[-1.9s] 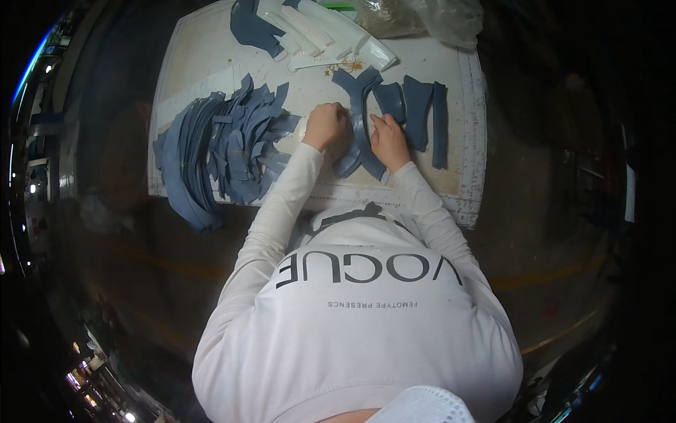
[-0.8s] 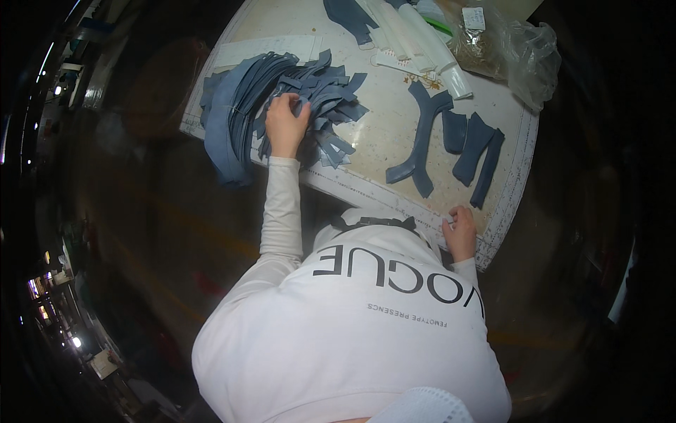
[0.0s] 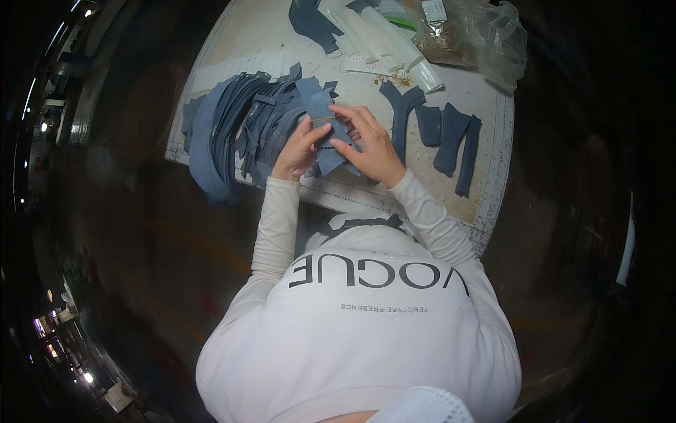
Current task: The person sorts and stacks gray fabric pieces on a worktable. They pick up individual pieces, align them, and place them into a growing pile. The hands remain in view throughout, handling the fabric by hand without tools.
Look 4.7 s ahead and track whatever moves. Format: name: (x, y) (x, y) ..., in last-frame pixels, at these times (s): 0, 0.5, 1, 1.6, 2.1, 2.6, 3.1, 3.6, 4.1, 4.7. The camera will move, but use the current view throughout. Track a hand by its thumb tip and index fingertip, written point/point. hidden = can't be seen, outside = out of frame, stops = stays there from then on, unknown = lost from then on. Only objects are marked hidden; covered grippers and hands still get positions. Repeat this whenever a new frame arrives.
small rounded gray fabric piece: hidden hidden hidden (346, 120) (346, 120) (351, 124) (322, 146) (311, 142) (332, 145) (289, 139)
small rounded gray fabric piece: hidden hidden hidden hidden hidden hidden (350, 130) (355, 125) (344, 146) (304, 139)
wide flared gray fabric piece: hidden hidden hidden (352, 150) (352, 150) (352, 150) (352, 150) (352, 150) (354, 143) (355, 137)
left hand: (319, 119)/(326, 107) (347, 106)/(357, 111) (295, 70)/(304, 75) (317, 114)/(319, 111) (316, 127)/(321, 123) (314, 125)/(327, 122) (310, 136)/(322, 133) (296, 138)/(313, 132) (326, 134)/(334, 128) (294, 139)/(298, 131)
right hand: (342, 142)/(337, 112) (349, 139)/(356, 129) (354, 182)/(361, 177) (385, 126)/(382, 108) (360, 145)/(351, 126) (366, 136)/(355, 111) (368, 150)/(351, 132) (361, 144)/(355, 138) (339, 130)/(343, 129) (358, 165)/(343, 150)

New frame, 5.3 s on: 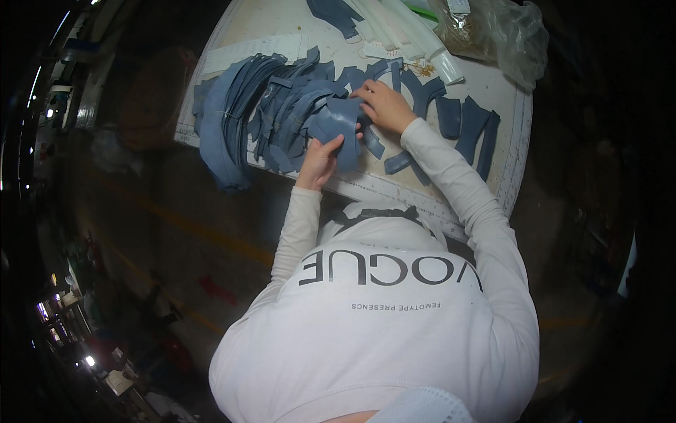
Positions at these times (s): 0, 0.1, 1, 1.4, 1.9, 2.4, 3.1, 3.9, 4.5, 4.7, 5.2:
small rounded gray fabric piece: (322, 127) (314, 127) (347, 111) (367, 109) (381, 118) (399, 117) (424, 119) (448, 118) hidden hidden hidden
small rounded gray fabric piece: hidden hidden hidden hidden (398, 135) (414, 135) (427, 119) (450, 115) stops
wide flared gray fabric piece: (344, 131) (336, 131) (372, 126) (403, 117) (467, 133) (474, 125) hidden hidden hidden hidden hidden
wide flared gray fabric piece: (356, 85) (358, 87) (377, 119) (409, 115) (470, 133) stops
straight gray fabric strip: (397, 80) (397, 80) (397, 80) (397, 80) (397, 80) (397, 80) (397, 80) (396, 96) (374, 117) (367, 119) (367, 122)
left hand: (342, 135)/(347, 121) (335, 135)/(339, 120) (359, 114)/(379, 109) (380, 112)/(390, 105) (389, 129)/(393, 120) (406, 130)/(400, 119) (395, 127)/(400, 123) (361, 141)/(352, 138) (375, 124)/(379, 132) (370, 125)/(361, 126) (372, 106)/(362, 96)
right hand: (364, 109)/(356, 100) (366, 117)/(355, 112) (387, 91)/(388, 87) (418, 102)/(419, 100) (475, 126)/(487, 116) (448, 137)/(461, 120) (436, 121)/(439, 118) (394, 134)/(391, 122) (377, 96)/(381, 87) (373, 103)/(376, 97) (371, 100)/(375, 96)

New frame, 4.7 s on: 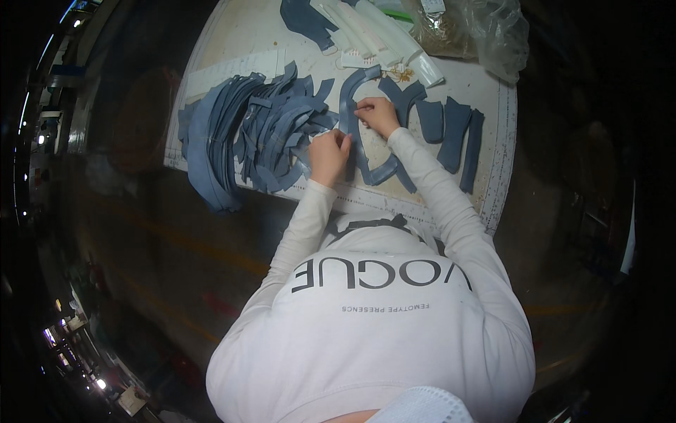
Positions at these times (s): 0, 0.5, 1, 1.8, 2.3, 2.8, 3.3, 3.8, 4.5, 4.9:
straight gray fabric strip: (349, 132) (349, 134) (355, 132) (453, 112) (472, 145) stops
curved gray fabric strip: (345, 114) (345, 114) (345, 114) (345, 114) (345, 114) (345, 114) (348, 118) (363, 92) (348, 112) (352, 113)
left hand: (352, 137)/(343, 138) (353, 117)/(343, 107) (354, 111)/(357, 109) (438, 132)/(442, 140) (465, 185)/(464, 200) (360, 125)/(356, 127) (353, 153)/(341, 152) (337, 129)/(331, 130) (341, 129)/(345, 127) (348, 128)/(341, 122)
right hand: (354, 113)/(357, 107) (352, 110)/(356, 106) (361, 111)/(363, 100) (465, 87)/(465, 81) (478, 114)/(477, 107) (463, 162)/(479, 142) (405, 132)/(407, 114) (367, 98)/(367, 89) (349, 87)/(350, 83) (363, 98)/(365, 89)

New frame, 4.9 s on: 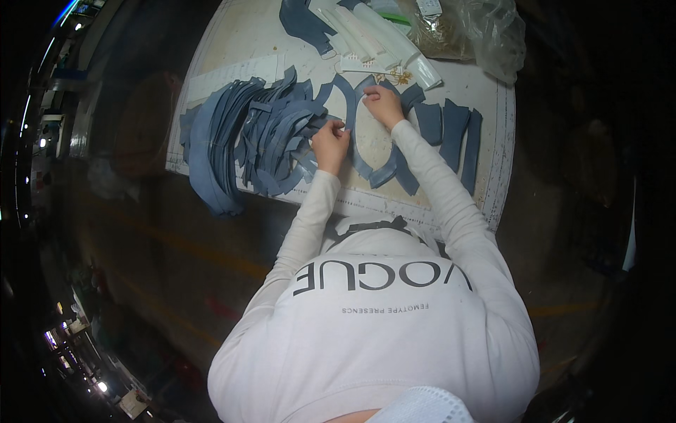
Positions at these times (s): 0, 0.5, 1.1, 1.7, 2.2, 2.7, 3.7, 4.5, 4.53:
curved gray fabric strip: (351, 116) (349, 119) (352, 135) (409, 134) (408, 139) (384, 135) stops
curved gray fabric strip: (353, 126) (354, 127) (355, 139) (412, 137) (410, 141) (391, 146) stops
small rounded gray fabric piece: hidden hidden hidden hidden hidden hidden (304, 107) (313, 137) (323, 136)
straight gray fabric strip: hidden hidden hidden hidden hidden hidden hidden (306, 152) (320, 149)
curved gray fabric strip: hidden hidden hidden hidden hidden hidden hidden (292, 137) (306, 139)
left hand: (347, 131)/(340, 126) (341, 130)/(339, 127) (352, 108)/(349, 118) (390, 92)/(378, 95) (387, 137)/(381, 138) (367, 154)/(355, 132) (308, 108)/(323, 108) (304, 112)/(309, 109) (320, 118)/(320, 114)
right hand: (362, 101)/(364, 93) (351, 132)/(355, 128) (347, 144)/(355, 129) (395, 156)/(402, 139) (406, 156)/(407, 147) (407, 182)/(413, 156) (321, 142)/(319, 125) (396, 98)/(400, 86) (396, 97)/(401, 85)

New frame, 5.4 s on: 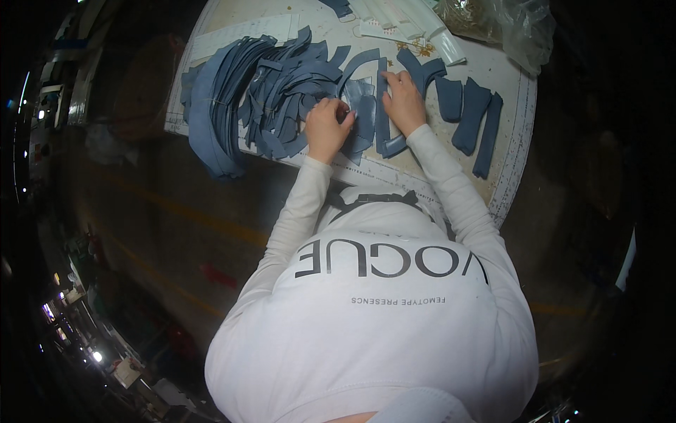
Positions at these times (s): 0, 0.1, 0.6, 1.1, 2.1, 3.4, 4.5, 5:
small rounded gray fabric piece: (361, 111) (361, 111) (358, 114) (344, 112) (288, 116) (306, 109) (320, 106) (321, 103)
wide flared gray fabric piece: (359, 122) (359, 122) (359, 122) (359, 119) (359, 113) (331, 100) (351, 104) (350, 100)
wide flared gray fabric piece: hidden hidden hidden hidden (338, 119) (381, 92) (375, 92) (357, 98)
straight gray fabric strip: (381, 106) (395, 84) stops
left hand: (352, 117)/(345, 111) (358, 126)/(347, 120) (327, 98)/(329, 101) (302, 100)/(356, 94) (283, 111)/(287, 93) (334, 120)/(333, 93) (348, 110)/(344, 96) (351, 105)/(343, 93)
right hand: (386, 95)/(382, 75) (378, 108)/(368, 90) (370, 129)/(355, 119) (360, 94)/(360, 85) (368, 102)/(371, 90) (383, 88)/(381, 82) (392, 116)/(383, 83) (380, 130)/(376, 88)

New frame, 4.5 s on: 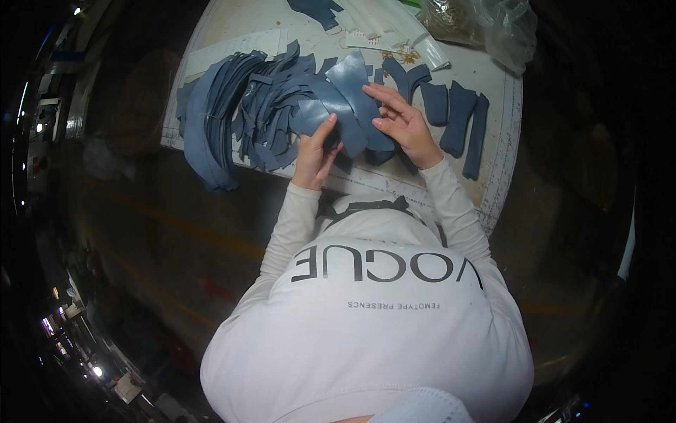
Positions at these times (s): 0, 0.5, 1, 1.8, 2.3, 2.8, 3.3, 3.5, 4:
small rounded gray fabric piece: (308, 117) (310, 114) (307, 109) (335, 120) stops
wide flared gray fabric piece: (338, 114) (337, 110) (334, 109) (364, 113) stops
wide flared gray fabric piece: (360, 100) (344, 108) (341, 107) (370, 109) stops
left hand: (335, 119)/(331, 107) (338, 115)/(330, 104) (336, 111)/(326, 99) (336, 126)/(327, 121) (321, 116)/(327, 112) (362, 61)/(371, 64) (370, 53)/(373, 53) stops
right hand: (378, 123)/(368, 91) (367, 138)/(361, 97) (368, 142)/(362, 101) (389, 130)/(385, 113) (384, 42)/(379, 37) (384, 44)/(378, 38) (378, 50)/(377, 44) stops

